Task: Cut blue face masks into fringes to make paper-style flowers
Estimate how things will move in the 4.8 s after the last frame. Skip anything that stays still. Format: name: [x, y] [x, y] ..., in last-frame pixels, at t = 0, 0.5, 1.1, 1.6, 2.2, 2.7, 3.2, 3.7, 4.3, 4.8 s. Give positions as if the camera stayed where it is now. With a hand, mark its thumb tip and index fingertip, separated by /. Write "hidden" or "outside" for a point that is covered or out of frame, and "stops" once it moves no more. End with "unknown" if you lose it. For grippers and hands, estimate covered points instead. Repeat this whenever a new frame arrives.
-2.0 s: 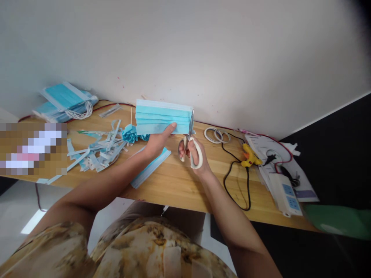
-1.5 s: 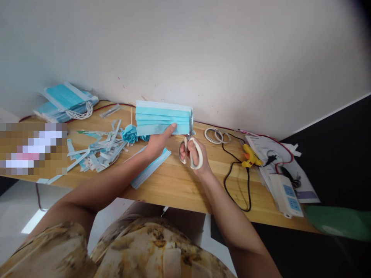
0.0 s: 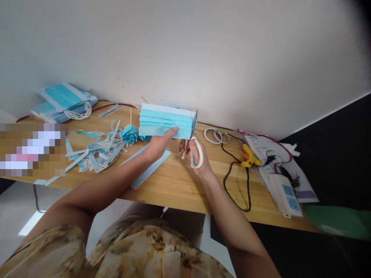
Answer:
left hand: [178, 126]/[173, 129] [180, 127]/[173, 129] [172, 119]/[176, 111] [175, 119]/[172, 112] [176, 122]/[174, 118] [176, 121]/[174, 119] [176, 121]/[174, 117] [176, 121]/[173, 119] [174, 119]/[172, 114] [177, 123]/[175, 120]

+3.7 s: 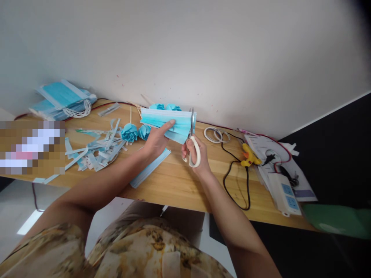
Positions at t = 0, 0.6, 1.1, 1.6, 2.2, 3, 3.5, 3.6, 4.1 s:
blue pleated face mask: [168, 123] [168, 121] [166, 123] [167, 123] [167, 124] [167, 123] [161, 119] [162, 118] [162, 102]
right hand: [186, 138]/[186, 145] [185, 138]/[184, 146] [187, 139]/[182, 142] [186, 139]/[181, 140] [189, 138]/[184, 142] [188, 138]/[185, 145] [182, 140]/[179, 142] [183, 139]/[179, 140] [184, 140]/[175, 134]

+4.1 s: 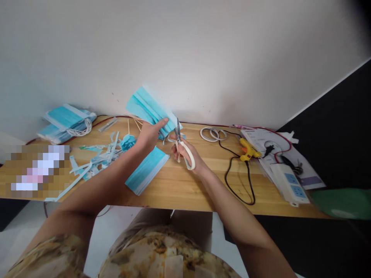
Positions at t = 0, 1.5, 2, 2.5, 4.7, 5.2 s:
blue pleated face mask: [153, 111] [157, 104] [159, 106] [145, 95] [164, 105] [163, 104]
left hand: [169, 118]/[165, 118] [174, 118]/[169, 118] [175, 119]/[171, 119] [165, 110]/[162, 107] [176, 123]/[167, 119] unknown

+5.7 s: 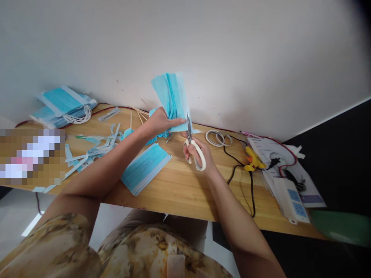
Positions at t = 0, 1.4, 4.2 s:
blue pleated face mask: [172, 100] [172, 100] [177, 107]
left hand: [184, 122]/[173, 117] [184, 118]/[177, 115] [188, 124]/[181, 122]
right hand: [186, 143]/[180, 134] [185, 144]/[179, 134] [185, 142]/[187, 148]

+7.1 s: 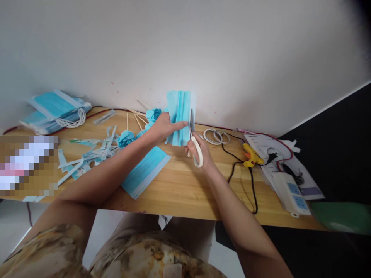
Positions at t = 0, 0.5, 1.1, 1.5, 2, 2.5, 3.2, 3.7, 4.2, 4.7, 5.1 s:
blue pleated face mask: [181, 117] [181, 118] [180, 118] [177, 120] [181, 125] [180, 125] [180, 125] [178, 124] [181, 130] stops
left hand: [189, 122]/[182, 123] [190, 123]/[183, 124] [190, 124]/[183, 124] [187, 115]/[181, 117] [189, 119]/[184, 120] [190, 120]/[184, 121] [190, 119]/[183, 121] [188, 115]/[182, 118] [190, 121]/[185, 122] stops

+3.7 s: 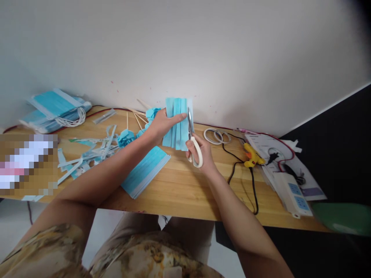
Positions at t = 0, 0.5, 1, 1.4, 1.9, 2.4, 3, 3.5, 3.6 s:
blue pleated face mask: [178, 124] [181, 130] [181, 130] [181, 130] [178, 130] [180, 135] stops

